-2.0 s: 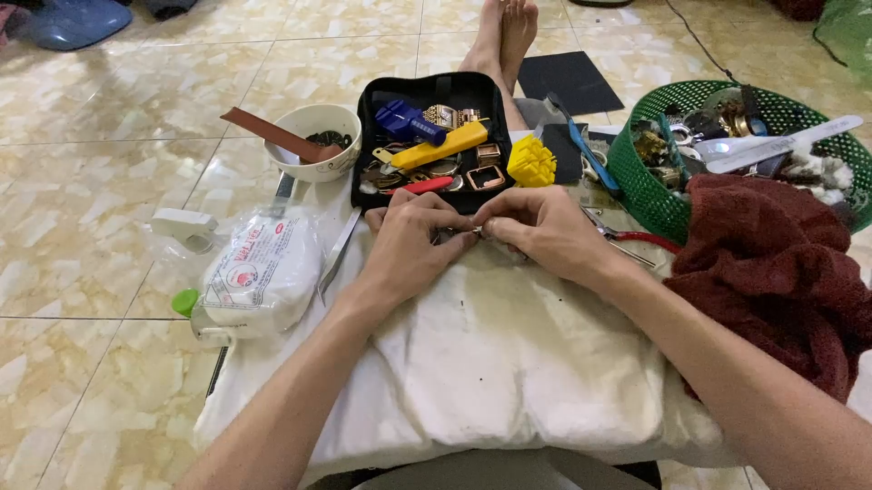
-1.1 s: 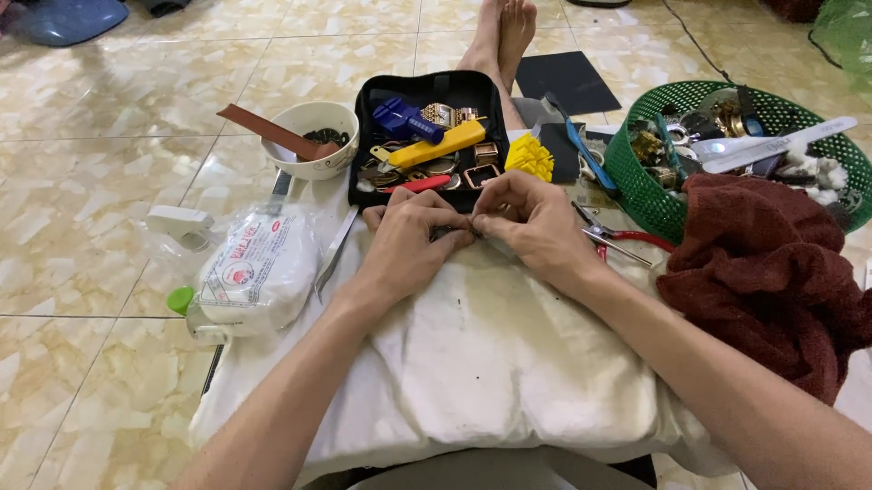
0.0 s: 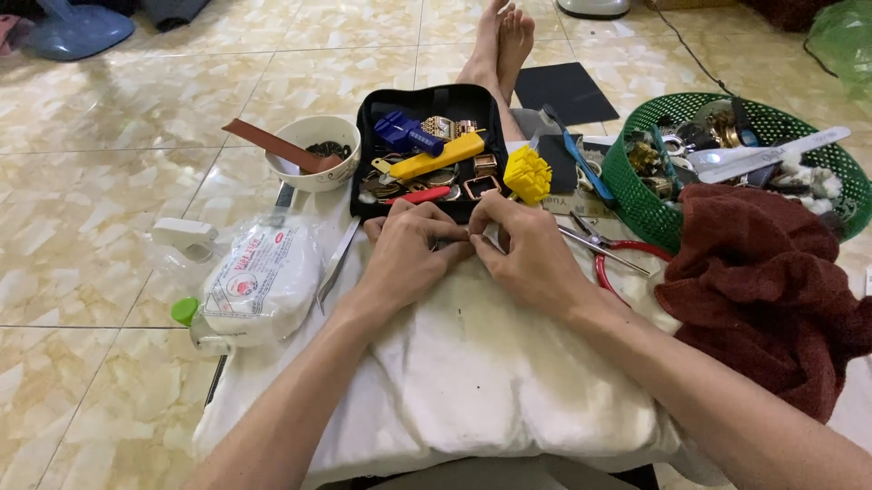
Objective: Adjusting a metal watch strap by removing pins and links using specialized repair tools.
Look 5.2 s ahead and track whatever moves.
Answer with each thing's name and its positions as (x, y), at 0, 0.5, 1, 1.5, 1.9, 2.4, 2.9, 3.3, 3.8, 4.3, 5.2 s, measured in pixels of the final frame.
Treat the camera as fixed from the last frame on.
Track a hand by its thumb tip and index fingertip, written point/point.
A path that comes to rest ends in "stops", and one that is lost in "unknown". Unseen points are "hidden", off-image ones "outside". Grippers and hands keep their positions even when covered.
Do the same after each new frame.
silver metal-strap watch: (444, 244) (443, 245) (454, 244) (452, 244) (453, 245) (447, 244) (449, 244) (448, 245) (451, 241) (452, 243) (460, 232)
small watchmaker's hammer: (594, 246) (594, 246) (594, 246) (537, 222) (524, 234) (511, 238) (519, 215) (518, 216) (526, 230) (507, 230) (602, 244)
right hand: (476, 241)/(470, 231) (479, 243)/(470, 233) (506, 240)/(499, 230) (560, 231)/(560, 227) (545, 244)/(534, 230) (546, 241)/(531, 239) (554, 222)/(538, 215) (553, 226)/(536, 218) (556, 238)/(553, 229) (511, 256)/(511, 233) (501, 221)/(498, 221)

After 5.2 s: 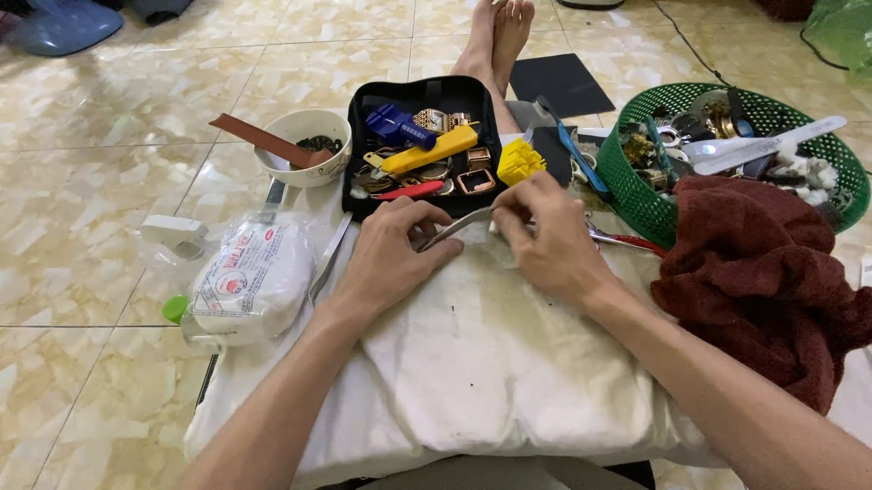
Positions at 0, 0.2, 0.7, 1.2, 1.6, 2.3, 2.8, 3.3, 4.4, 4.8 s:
silver metal-strap watch: (452, 227) (461, 212) (462, 234) (460, 227) (445, 245) (440, 262) (440, 272) (387, 298) (422, 232) (425, 230)
yellow slotted strap holder block: (520, 162) (520, 162) (520, 162) (520, 162) (520, 162) (520, 162) (520, 162) (522, 173) (466, 233) (464, 234)
left hand: (456, 246)/(451, 226) (437, 250)/(444, 226) (455, 229)/(446, 197) (434, 236)/(448, 204) (437, 223)/(444, 193) (437, 207)/(446, 189) (436, 212)/(443, 190) (436, 194)/(441, 184) (446, 226)/(456, 213) (440, 226)/(454, 211)
right hand: (494, 215)/(491, 215) (520, 196)/(516, 192) (485, 245)/(481, 229) (488, 231)/(484, 232) (479, 277)/(468, 265) (443, 296)/(432, 263) (521, 235)/(499, 218) (520, 201)/(527, 143) (462, 257)/(461, 199) (463, 260)/(462, 200)

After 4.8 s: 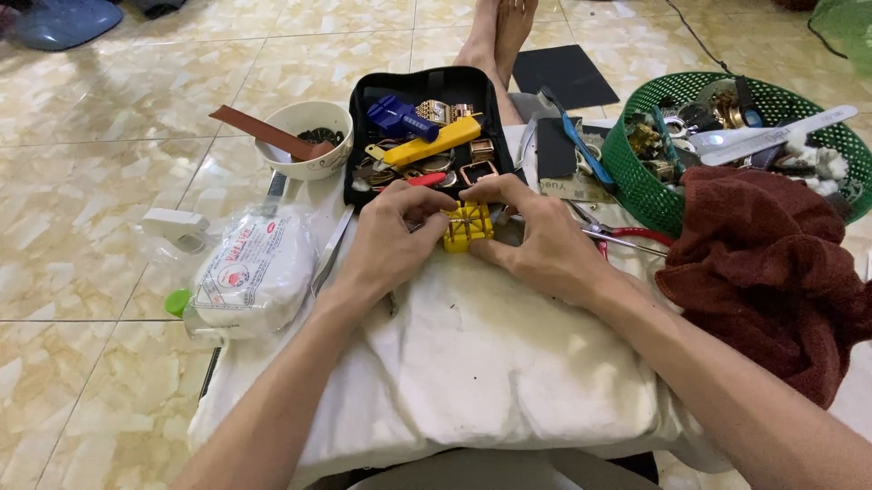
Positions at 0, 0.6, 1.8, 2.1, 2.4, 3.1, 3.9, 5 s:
silver metal-strap watch: (428, 222) (428, 222) (434, 225) (438, 225) (436, 226) (432, 226) (428, 224) (450, 223)
small watchmaker's hammer: (601, 235) (601, 235) (601, 235) (601, 235) (601, 235) (601, 235) (601, 235) (530, 186)
thin steel pin punch: (524, 233) (524, 233) (498, 207) (498, 206) (496, 204) (475, 187) (462, 196) (465, 192)
left hand: (443, 218)/(456, 203) (435, 216)/(450, 202) (459, 230)/(456, 220) (470, 243)/(458, 218) (469, 244)/(462, 219) (472, 245)/(462, 220) (459, 217)/(459, 201) (475, 205)/(479, 197)
right hand: (466, 253)/(465, 191) (536, 213)/(527, 196) (499, 216)/(493, 194) (505, 205)/(501, 190) (505, 202)/(499, 186) (474, 193)/(475, 166) (467, 199)/(454, 180) (549, 195)/(540, 186)

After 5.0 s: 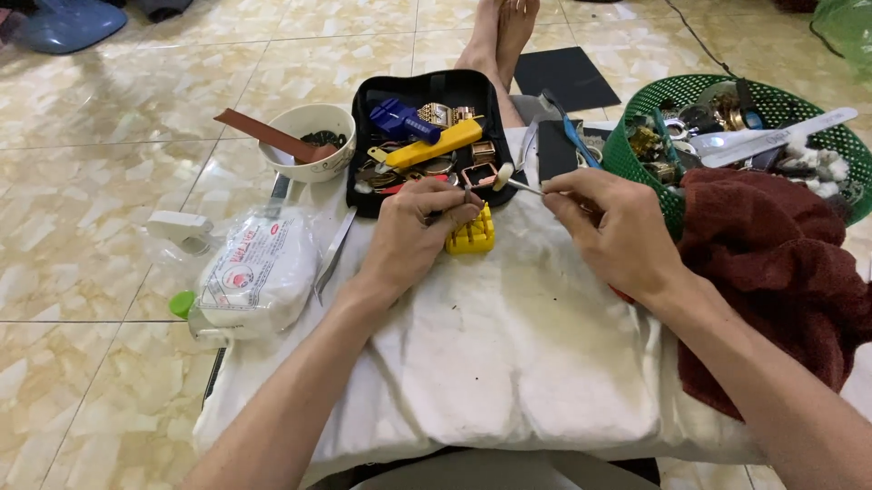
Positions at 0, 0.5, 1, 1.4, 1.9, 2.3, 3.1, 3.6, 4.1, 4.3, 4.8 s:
silver metal-strap watch: (452, 225) (453, 225) (451, 224) (450, 225) (432, 217) (395, 293) (433, 220) (446, 219) (404, 255) (414, 242) (435, 230)
small watchmaker's hammer: (531, 188) (525, 169) (508, 175) (509, 179) (518, 171) (523, 201) (535, 203) stops
thin steel pin punch: (467, 193) (465, 195) (464, 195) (466, 199) (454, 191) (444, 179) hidden hidden hidden hidden hidden
left hand: (477, 206)/(481, 198) (473, 206)/(483, 198) (475, 206)/(485, 200) (478, 210)/(485, 203) (473, 203)/(477, 199) (462, 182)/(464, 184) (451, 170)/(449, 182) (454, 217)/(452, 204) (437, 190)/(437, 189) (438, 193)/(442, 190) (452, 187)/(459, 192)
right hand: (550, 197)/(541, 187) (562, 180)/(550, 166) (551, 177)/(540, 180) (553, 180)/(544, 180) (554, 185)/(547, 185) (525, 217)/(522, 199) (460, 218)/(462, 213) (491, 206)/(491, 202) (426, 286)/(421, 275) (388, 312)/(385, 304) (460, 230)/(442, 216)

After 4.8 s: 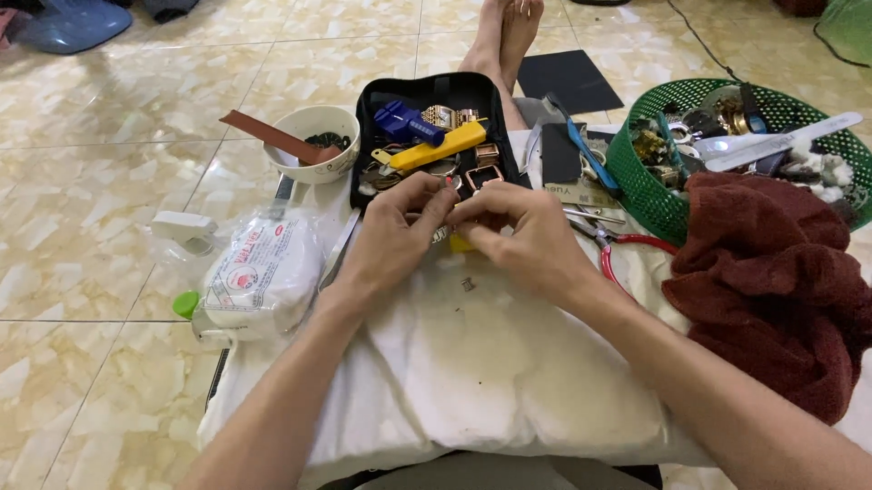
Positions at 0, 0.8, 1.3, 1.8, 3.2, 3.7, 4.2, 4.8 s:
silver metal-strap watch: (439, 233) (441, 226) (461, 232) (460, 225) (456, 234) (451, 238) stops
thin steel pin punch: hidden hidden hidden hidden (498, 183) (500, 206) (493, 211) (491, 212)
left hand: (456, 189)/(463, 195) (425, 169)/(418, 186) (466, 199)/(456, 212) (476, 210)/(461, 218) (473, 214)/(469, 215) (467, 229)/(470, 219) stops
right hand: (464, 233)/(446, 219) (467, 226)/(462, 209) (481, 217)/(476, 205) (498, 224)/(487, 210) (514, 175)/(506, 176) (510, 183)/(507, 180) (492, 191)/(488, 185) (493, 195)/(486, 186)

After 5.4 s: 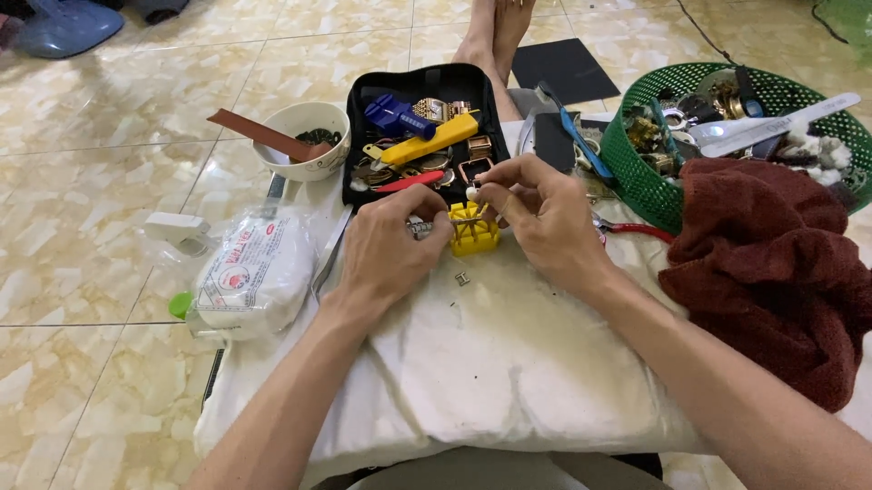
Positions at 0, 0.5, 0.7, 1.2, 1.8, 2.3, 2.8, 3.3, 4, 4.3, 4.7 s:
silver metal-strap watch: (429, 227) (430, 228) (430, 227) (431, 227) (430, 228) (429, 226) (361, 240) stops
small watchmaker's hammer: (476, 193) (476, 193) (476, 193) (476, 193) (476, 193) (476, 193) (476, 193) (517, 191) (518, 152) (524, 142) (518, 152)
thin steel pin punch: (481, 207) (480, 207) (479, 208) (475, 207) (472, 208) (471, 208) (462, 192) stops
left hand: (446, 217)/(449, 212) (458, 220)/(441, 225) (458, 218)/(441, 224) (459, 215)/(442, 224) (462, 214)/(442, 222) (460, 213)/(444, 215) (477, 211)/(477, 190) (473, 204)/(477, 187) (474, 205)/(474, 188) (477, 206)/(475, 191) (470, 199)/(476, 191)
right hand: (483, 189)/(479, 179) (482, 189)/(478, 178) (480, 190)/(477, 179) (481, 188)/(474, 178) (474, 192)/(466, 180) (475, 194)/(465, 181) (468, 190)/(461, 176) (557, 182)/(549, 174) (556, 157)/(545, 152) (563, 149)/(554, 148) (558, 160)/(548, 155)

